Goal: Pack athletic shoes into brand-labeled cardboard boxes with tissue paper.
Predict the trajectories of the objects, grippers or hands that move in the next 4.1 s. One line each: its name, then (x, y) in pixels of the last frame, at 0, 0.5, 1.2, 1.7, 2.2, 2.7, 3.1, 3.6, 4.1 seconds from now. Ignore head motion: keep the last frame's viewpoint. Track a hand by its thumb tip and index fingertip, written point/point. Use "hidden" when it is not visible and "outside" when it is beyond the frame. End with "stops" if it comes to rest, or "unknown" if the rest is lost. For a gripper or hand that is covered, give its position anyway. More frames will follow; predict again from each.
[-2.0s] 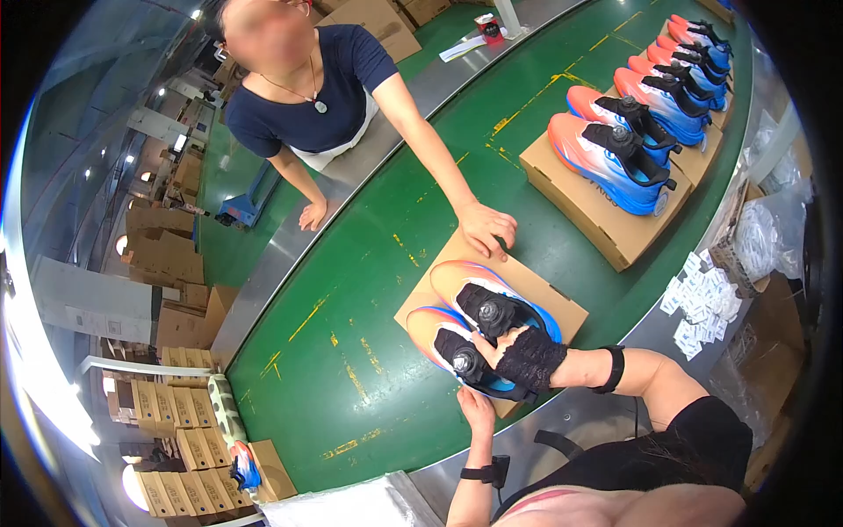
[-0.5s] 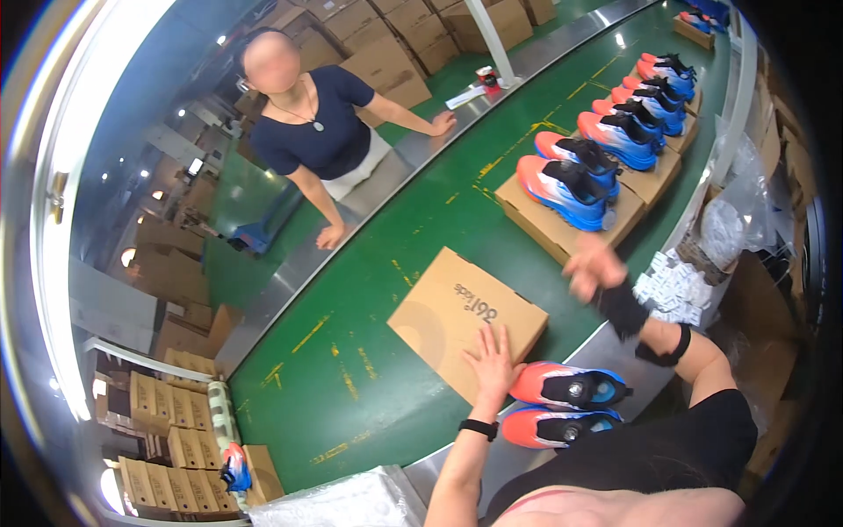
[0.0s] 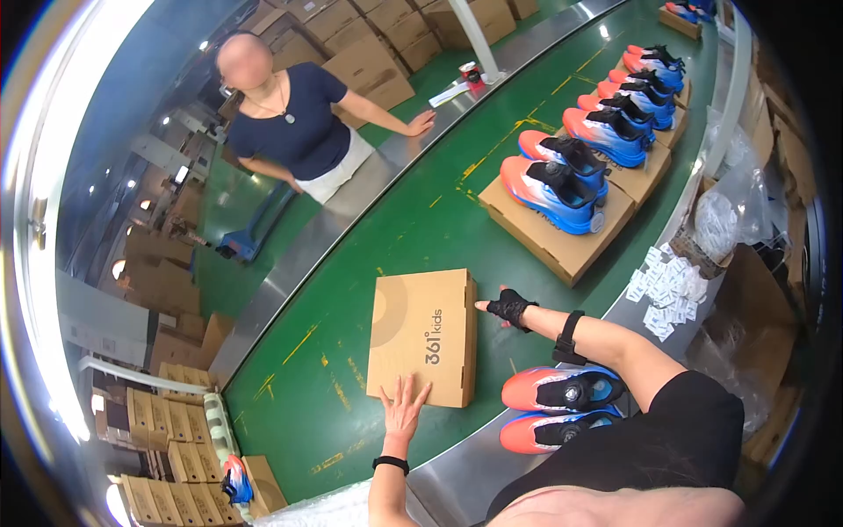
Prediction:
brown 361° kids shoe box: (421, 337) (410, 337) (456, 318) (483, 297) (457, 313) (465, 332) (477, 324) (463, 335) (463, 335)
left hand: (416, 402)/(431, 380) (421, 407)/(396, 420) (440, 361)/(417, 360) (487, 351)/(475, 351) (468, 336)/(436, 332) (443, 397)/(416, 383) (457, 403)/(434, 388) (342, 411)/(314, 403) (220, 464)/(190, 466)
right hand: (481, 304)/(505, 288) (456, 283)/(475, 260) (504, 305)/(504, 299) (542, 244)/(536, 240) (526, 357)/(505, 325) (572, 285)/(566, 275) (632, 300)/(639, 279) (641, 304)/(641, 293) (640, 300)/(636, 293)

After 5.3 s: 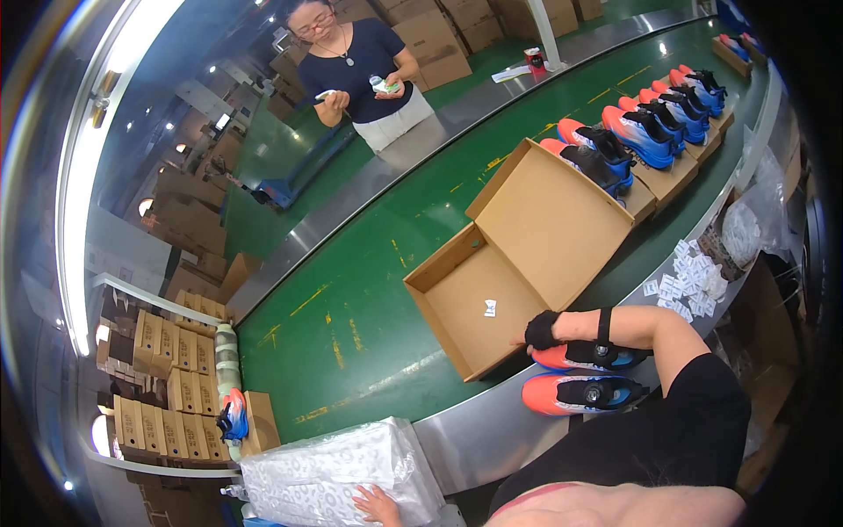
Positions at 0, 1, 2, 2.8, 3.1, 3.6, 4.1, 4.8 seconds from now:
coral and blue sneaker: (582, 394) (582, 394) (582, 394) (582, 394) (579, 395) (517, 390) (441, 317) (444, 329)
white patterned tissue sheet: hidden (433, 356) (528, 240) (536, 235) (521, 251) (510, 257) (465, 269) (464, 280)
left hand: (375, 487)/(357, 488) (411, 325)/(418, 329) (264, 317)/(241, 323) (473, 291)/(431, 290) (426, 308)/(420, 307) (417, 330)/(418, 321) (384, 339)/(377, 335) (405, 360)/(404, 364)
right hand: (521, 348)/(523, 349) (499, 353)/(476, 296) (636, 166)/(649, 157) (639, 197)/(651, 183) (631, 406)/(626, 396) (578, 390)/(577, 379) (455, 329)/(463, 317) (452, 342)/(460, 333)

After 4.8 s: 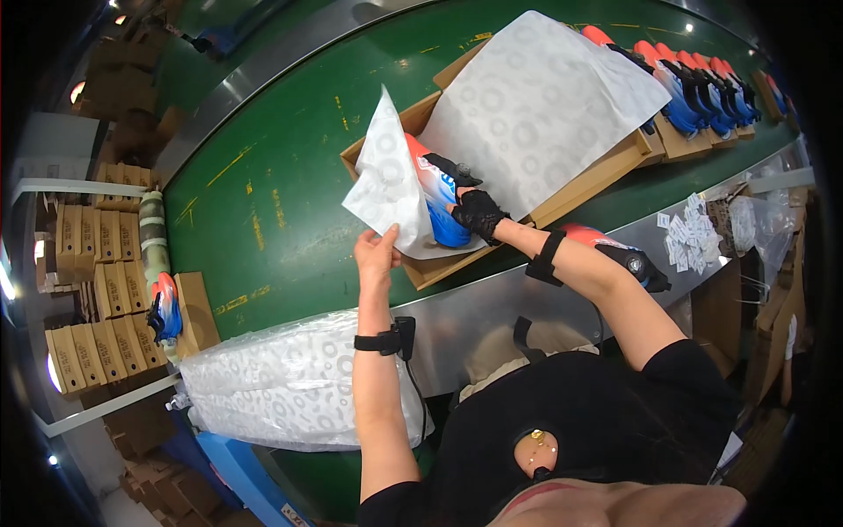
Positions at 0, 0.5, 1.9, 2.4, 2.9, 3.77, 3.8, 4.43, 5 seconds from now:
brown 361° kids shoe box: (461, 198) (461, 198) (461, 198) (449, 166) (419, 197) (233, 425) (234, 442) hidden hidden
coral and blue sneaker: (437, 194) (412, 206) hidden (431, 268) hidden hidden hidden hidden hidden
coral and blue sneaker: (616, 258) (616, 258) (421, 192) (445, 169) hidden hidden hidden hidden hidden
white patterned tissue sheet: (501, 138) (512, 125) (490, 139) (490, 139) hidden hidden hidden hidden hidden
brown 361° kids shoe box: (651, 145) (651, 145) (651, 145) (651, 145) (651, 145) (651, 145) (651, 145) (651, 145) (614, 105)
coral and blue sneaker: (613, 50) (613, 50) (613, 50) (613, 50) (613, 50) (551, 99) (551, 100) (592, 270) (624, 304)
coral and blue sneaker: (601, 68) (601, 68) (601, 68) (601, 68) (601, 68) (594, 72) (591, 71) (588, 213) (621, 266)
left hand: (390, 228)/(384, 232) (419, 244)/(415, 236) (439, 228)/(410, 211) (424, 201)/(431, 203) (386, 253)/(395, 253) (302, 495)/(289, 468) (310, 506)/(295, 482) (376, 296)/(374, 280) (547, 146)/(516, 127)
right hand: (447, 211)/(455, 201) (424, 222)/(430, 219) (525, 297)/(517, 286) (519, 212)/(528, 195) (499, 236)/(480, 218) (574, 141)/(576, 114) (571, 141)/(575, 116) (639, 290)/(644, 269) (662, 284)/(665, 286)

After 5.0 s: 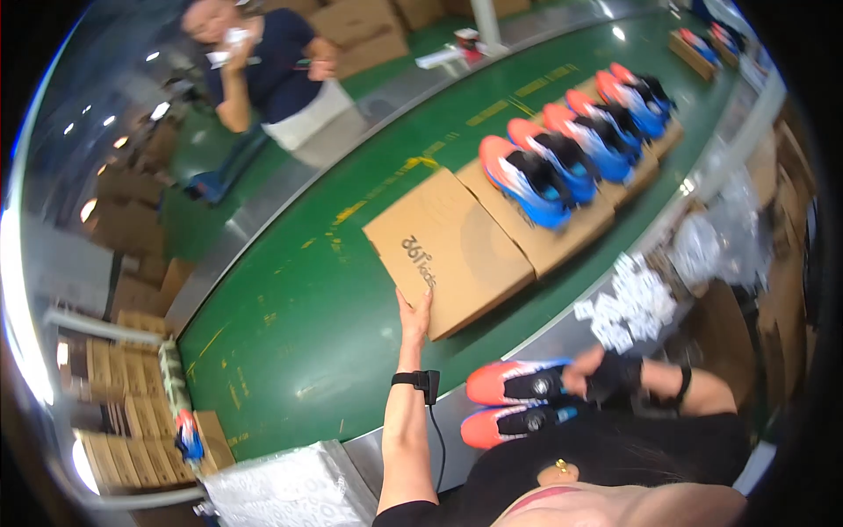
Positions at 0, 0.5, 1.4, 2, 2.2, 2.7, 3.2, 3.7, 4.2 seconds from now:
brown 361° kids shoe box: (445, 253) (505, 240) (434, 306) stops
left hand: (432, 292)/(406, 280) (476, 283)/(470, 279) (215, 497)/(212, 302) (446, 395)/(437, 281) (499, 423)/(517, 351) (525, 365)/(470, 308) (534, 398)/(504, 328) (513, 424)/(496, 382) (416, 446)/(396, 404)
right hand: (573, 389)/(576, 389) (537, 303)/(523, 269) (585, 340)/(584, 323) (582, 321)/(582, 305) (577, 336)/(578, 313) (585, 336)/(584, 330) (590, 327)/(588, 321) (581, 334)/(583, 322) (594, 323)/(597, 312)

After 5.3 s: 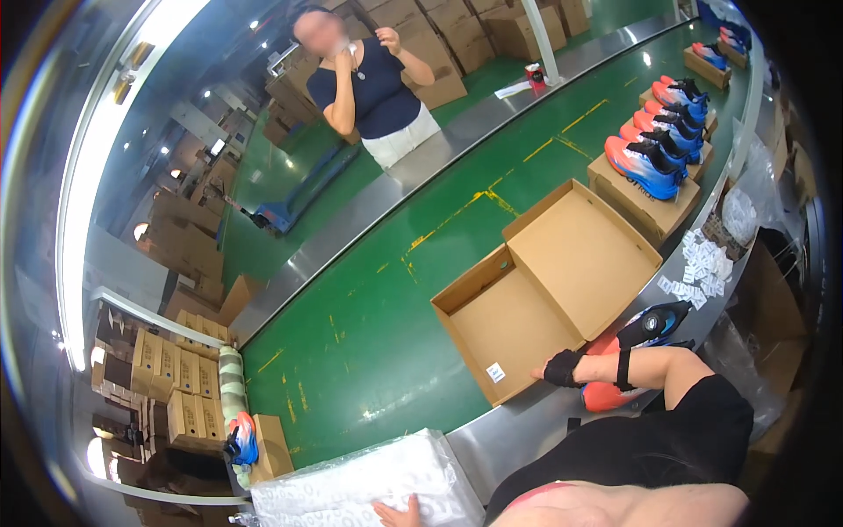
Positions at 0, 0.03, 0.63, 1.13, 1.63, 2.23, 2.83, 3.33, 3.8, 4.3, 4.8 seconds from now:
brown 361° kids shoe box: (529, 306) (531, 306) (487, 327) stops
coral and blue sneaker: (619, 391) (619, 391) (619, 391) (619, 391) (619, 391) (619, 391) (619, 391) (619, 391) (619, 391) (638, 378) (619, 386)
white patterned tissue sheet: hidden hidden hidden hidden (368, 493) (513, 351) (546, 305) (578, 268) (586, 237) (563, 263) (547, 288)
left hand: (407, 497)/(372, 498) (404, 497)/(370, 497) (407, 494)/(385, 498) (418, 499)/(408, 502) outside (529, 325)/(531, 328) (573, 251)/(572, 254) (547, 319)/(519, 296) (448, 390)/(415, 401) (436, 394)/(438, 406) (413, 392)/(414, 398)
right hand: (546, 381)/(542, 378) (545, 382)/(540, 378) (610, 248)/(605, 225) (569, 390)/(558, 380) (585, 382)/(573, 373) (637, 264)/(629, 250) (658, 274)/(622, 232) (660, 178)/(656, 172) (684, 167)/(684, 167) (673, 347)/(674, 329) (655, 384)/(660, 380)

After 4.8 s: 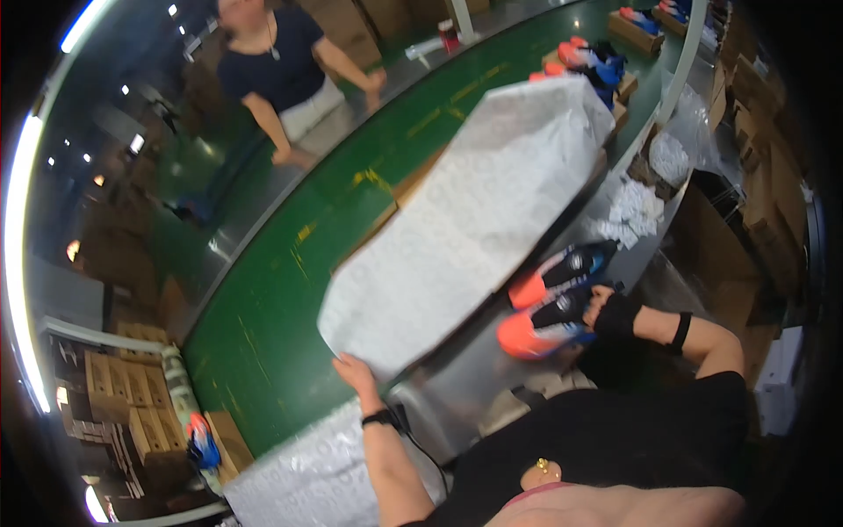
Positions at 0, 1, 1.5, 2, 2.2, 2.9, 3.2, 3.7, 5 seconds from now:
brown 361° kids shoe box: (415, 244) (415, 244) (415, 244) (415, 244) (415, 244) (394, 288) (387, 281) (283, 397) hidden
coral and blue sneaker: (562, 274) (562, 274) (556, 288) (374, 296) (392, 287) hidden hidden hidden hidden
white patterned tissue sheet: (461, 231) (419, 262) (408, 257) (408, 257) (408, 257) hidden hidden hidden hidden
coral and blue sneaker: (483, 148) (483, 148) (483, 148) (483, 148) (483, 148) (483, 148) (483, 148) (483, 148) (505, 170)
coral and blue sneaker: (550, 113) (550, 113) (550, 113) (550, 113) (550, 113) (550, 113) (550, 113) (550, 113) (499, 203)
left hand: (341, 351)/(344, 357) (400, 302)/(382, 290) (459, 310)/(428, 280) (393, 312)/(384, 309) (391, 289)/(405, 296) (370, 332)/(372, 330) (360, 324)/(376, 318) (319, 448)/(313, 442) (494, 219)/(491, 198)
right hand: (589, 322)/(594, 317) (516, 278)/(514, 263) (559, 278)/(568, 252) (462, 323)/(456, 311) (474, 332)/(480, 331) (474, 303)/(453, 291) (464, 291)/(439, 281) (528, 220)/(526, 218) (524, 186)/(516, 173)

